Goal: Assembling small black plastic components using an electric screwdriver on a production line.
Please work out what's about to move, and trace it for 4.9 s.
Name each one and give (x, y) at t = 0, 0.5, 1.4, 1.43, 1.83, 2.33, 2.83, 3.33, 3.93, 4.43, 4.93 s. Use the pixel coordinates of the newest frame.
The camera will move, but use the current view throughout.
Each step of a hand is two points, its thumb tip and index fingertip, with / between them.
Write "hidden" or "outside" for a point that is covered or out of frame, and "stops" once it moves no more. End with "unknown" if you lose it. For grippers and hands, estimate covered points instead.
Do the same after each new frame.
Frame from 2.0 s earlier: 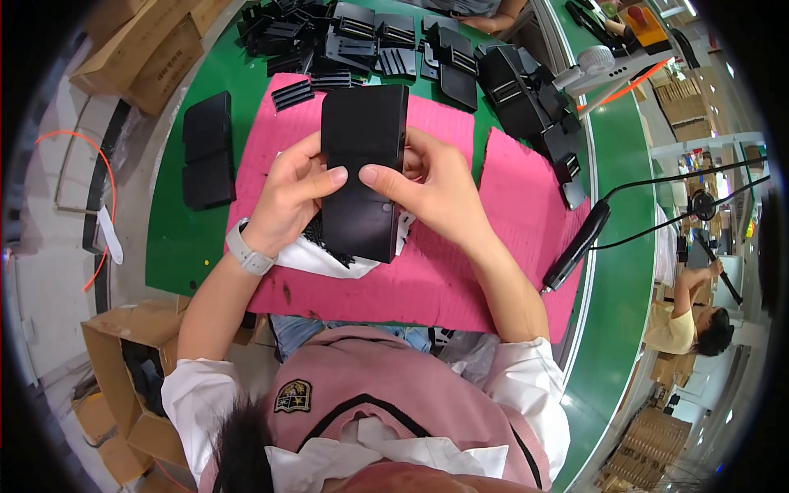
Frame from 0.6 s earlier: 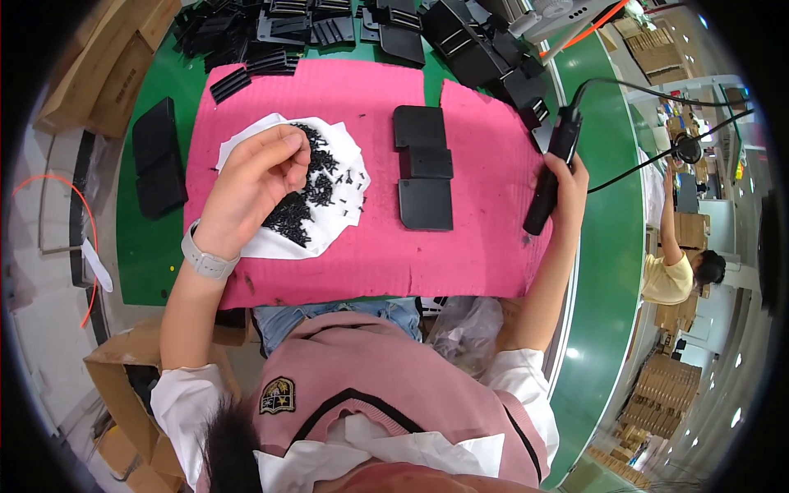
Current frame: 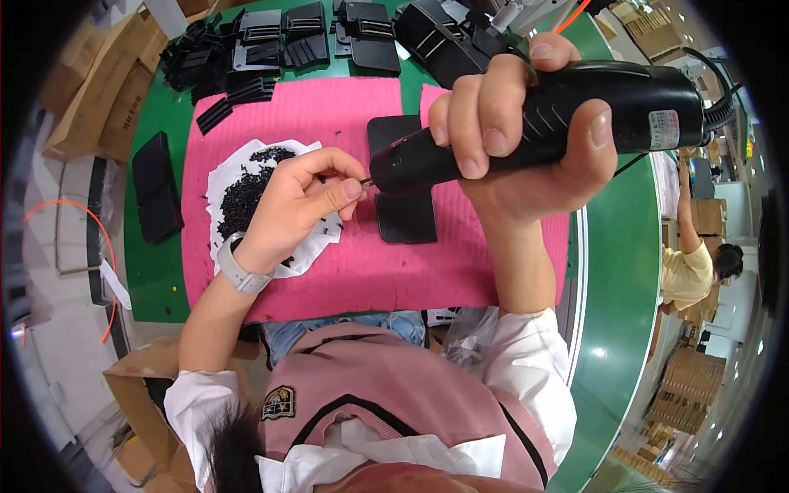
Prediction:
black electric screwdriver: (536, 126) (518, 119) (485, 98) (484, 98) (467, 94) (496, 122) (482, 135) (507, 132) (515, 150) (540, 135) (535, 132)
left hand: (359, 183)/(363, 185) (363, 174)/(366, 172) (383, 172)/(365, 170) (383, 171)/(366, 170) (385, 169)/(368, 169) (368, 147)/(361, 155) (354, 143)/(393, 162) (365, 167)/(375, 176) (370, 181)/(371, 181) (396, 211)/(384, 162) (390, 211)/(382, 159)
right hand: (631, 141)/(548, 47) (566, 86)/(509, 41) (409, 119)/(415, 87) (408, 121)/(414, 87) (397, 125)/(403, 95) (510, 126)/(475, 77) (564, 134)/(498, 77) (601, 129)/(545, 78) (609, 148)/(561, 88) (579, 131)/(535, 91) (547, 130)/(516, 93)

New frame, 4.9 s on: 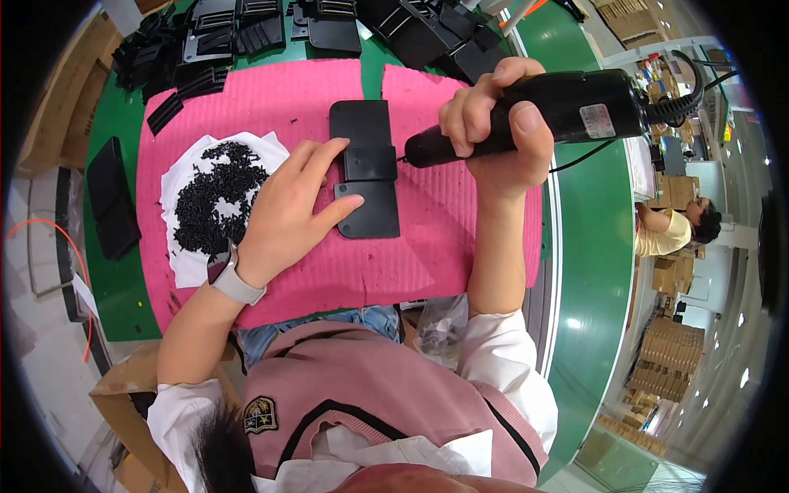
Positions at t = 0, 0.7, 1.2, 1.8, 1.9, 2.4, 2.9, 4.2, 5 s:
black electric screwdriver: (524, 118) (501, 98) (536, 123) (518, 158) stops
black plastic plate assembly: (366, 168) (364, 170) (364, 169) (355, 243) (316, 218) (194, 279) (145, 397) hidden hidden
black plastic plate assembly: (397, 23) (397, 23) (397, 23) (397, 23) (397, 23) (397, 23) (404, 17) (108, 151) (184, 166)
small ribbed black plastic clip: (202, 81) (202, 81) (202, 81) (202, 81) (202, 81) (202, 81) (202, 81) (194, 85) (196, 165)
left hand: (354, 202)/(343, 146) (347, 197)/(345, 144) (353, 199)/(342, 151) (333, 233)/(348, 226) (293, 213)/(262, 176) (156, 266)/(163, 249) (122, 427)/(124, 418) (82, 161)/(96, 132) (176, 171)/(187, 132)
right hand: (530, 113)/(495, 71) (450, 95)/(439, 70) (489, 125)/(487, 68) (355, 256)/(349, 200) (335, 245)/(347, 201) (279, 279)/(260, 271) (402, 43)/(426, 6) (202, 94)/(204, 77) (208, 153)/(192, 138)

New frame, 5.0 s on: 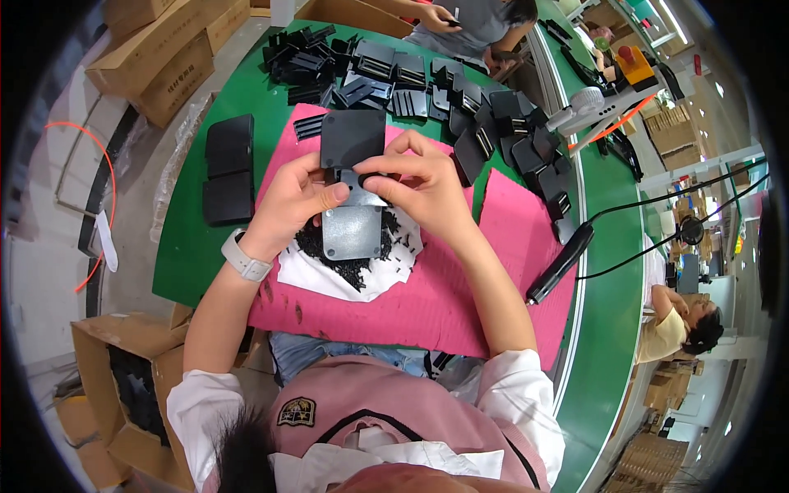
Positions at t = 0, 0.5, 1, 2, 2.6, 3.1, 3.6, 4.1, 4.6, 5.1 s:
black electric screwdriver: (561, 263) (561, 263) (561, 263) (583, 272) (566, 278) (559, 267) (576, 251) (574, 244) (572, 237) (573, 274)
black plastic plate assembly: (353, 185) (420, 234) (445, 248) stops
small ribbed black plastic clip: (361, 189) (424, 232) (450, 245) stops
left hand: (344, 184)/(351, 157) (360, 221)/(361, 191) (353, 207)/(352, 199) (428, 260)/(427, 263) (423, 268)/(425, 261) (426, 270)/(428, 265) (425, 254)/(434, 242) (425, 258)/(436, 248) (429, 258)/(434, 250) (425, 240)/(435, 234)
right hand: (370, 184)/(363, 166) (435, 226)/(451, 184) (500, 235)/(518, 222) (646, 291)/(628, 231) (618, 300)/(597, 247) (605, 264)/(586, 226) (572, 253)/(558, 213) (546, 233)/(543, 211) (535, 228)/(532, 213) (608, 290)/(584, 245)

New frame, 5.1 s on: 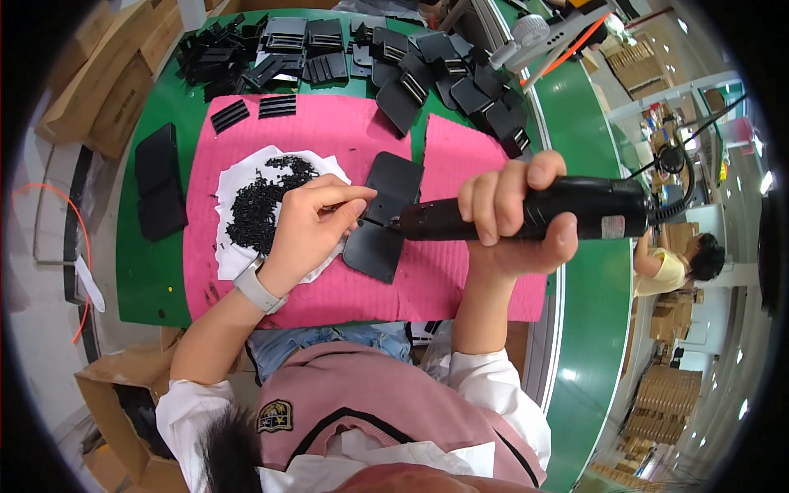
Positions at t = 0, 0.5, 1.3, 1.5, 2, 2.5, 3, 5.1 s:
black electric screwdriver: (524, 212) (505, 208) (487, 205) (490, 212) (501, 192) (468, 172) (457, 159) (525, 214)
black plastic plate assembly: (383, 214) (383, 214) (383, 214) (383, 214) (384, 215) (383, 221) (383, 221) (122, 421)
left hand: (358, 205)/(369, 196) (364, 214)/(374, 211) (358, 230)/(363, 226) (358, 223)/(366, 222) (371, 231)/(363, 190) (363, 241)/(369, 224) (360, 238)/(367, 225) (116, 436)/(117, 428)
right hand: (577, 227)/(535, 173) (580, 212)/(540, 170) (572, 200)/(525, 158) (582, 214)/(536, 170) (557, 196)/(508, 145) (452, 169)/(451, 140) (411, 170)/(417, 145) (378, 216)/(373, 216)

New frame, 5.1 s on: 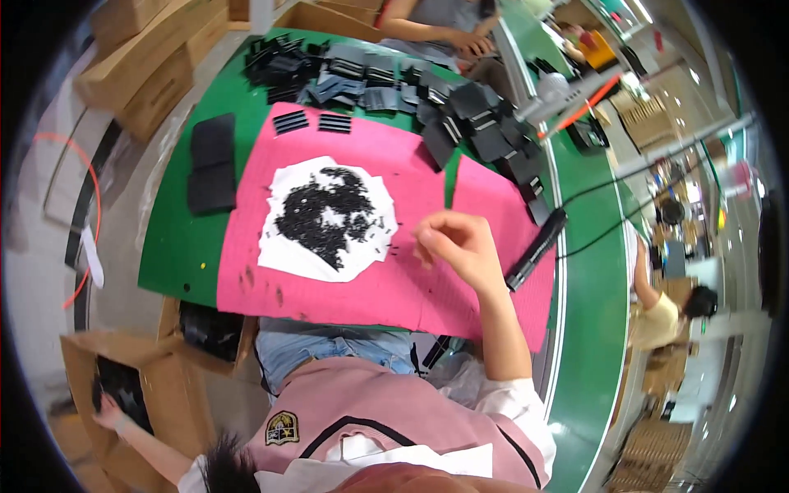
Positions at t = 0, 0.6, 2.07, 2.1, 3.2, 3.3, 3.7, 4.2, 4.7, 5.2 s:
black electric screwdriver: (536, 249) (536, 249) (536, 249) (536, 249) (531, 253) (535, 256) (532, 240) (553, 172) (536, 169) (545, 178)
black plastic plate assembly: (443, 137) (443, 131) (314, 163) (315, 165) (423, 231) stops
small ribbed black plastic clip: (334, 123) (334, 123) (321, 163) (321, 164) (427, 228) stops
left hand: (92, 399)/(94, 393) (129, 215)/(142, 202) (302, 151)/(315, 146) (303, 153)/(315, 148) (323, 187)/(322, 182) (322, 185)/(320, 181) (326, 183)/(320, 183) (399, 184)/(405, 200) (403, 206)/(405, 214) (399, 209)/(396, 215)
right hand: (420, 230)/(414, 230) (450, 168)/(460, 138) (341, 181)/(341, 160) (341, 183)/(340, 163) (538, 228)/(553, 221) (545, 236)/(568, 239) (532, 218)/(535, 222) (602, 151)/(555, 109) (580, 159)/(548, 120) (552, 170)/(519, 136)

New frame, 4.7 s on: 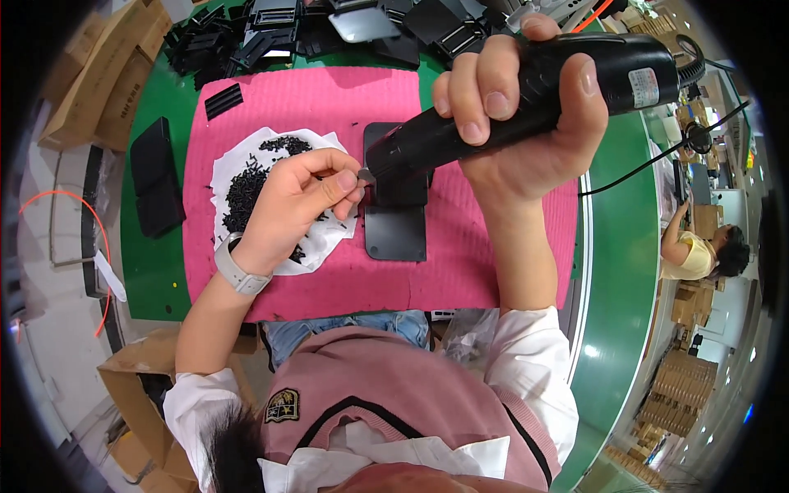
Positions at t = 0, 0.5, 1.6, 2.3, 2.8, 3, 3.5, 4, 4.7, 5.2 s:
black electric screwdriver: (524, 105) (541, 119) (494, 131) (516, 148) (522, 143) (535, 142) (533, 142) (527, 147) (561, 147) (554, 147)
left hand: (352, 173)/(361, 181) (353, 175)/(354, 180) (375, 189)/(364, 179) (341, 143)/(389, 163) (360, 187)/(366, 188) (362, 186)/(366, 185) (363, 192)/(365, 183) (365, 206)/(369, 189) (373, 209)/(378, 165) (372, 207)/(379, 168)
right hand: (605, 79)/(536, 12) (558, 101)/(487, 45) (383, 155)/(396, 116) (588, 159)/(524, 88) (591, 140)/(546, 82) (591, 138)/(554, 83) (589, 143)/(543, 88) (582, 143)/(521, 82) (540, 141)/(510, 92) (497, 159)/(489, 118)

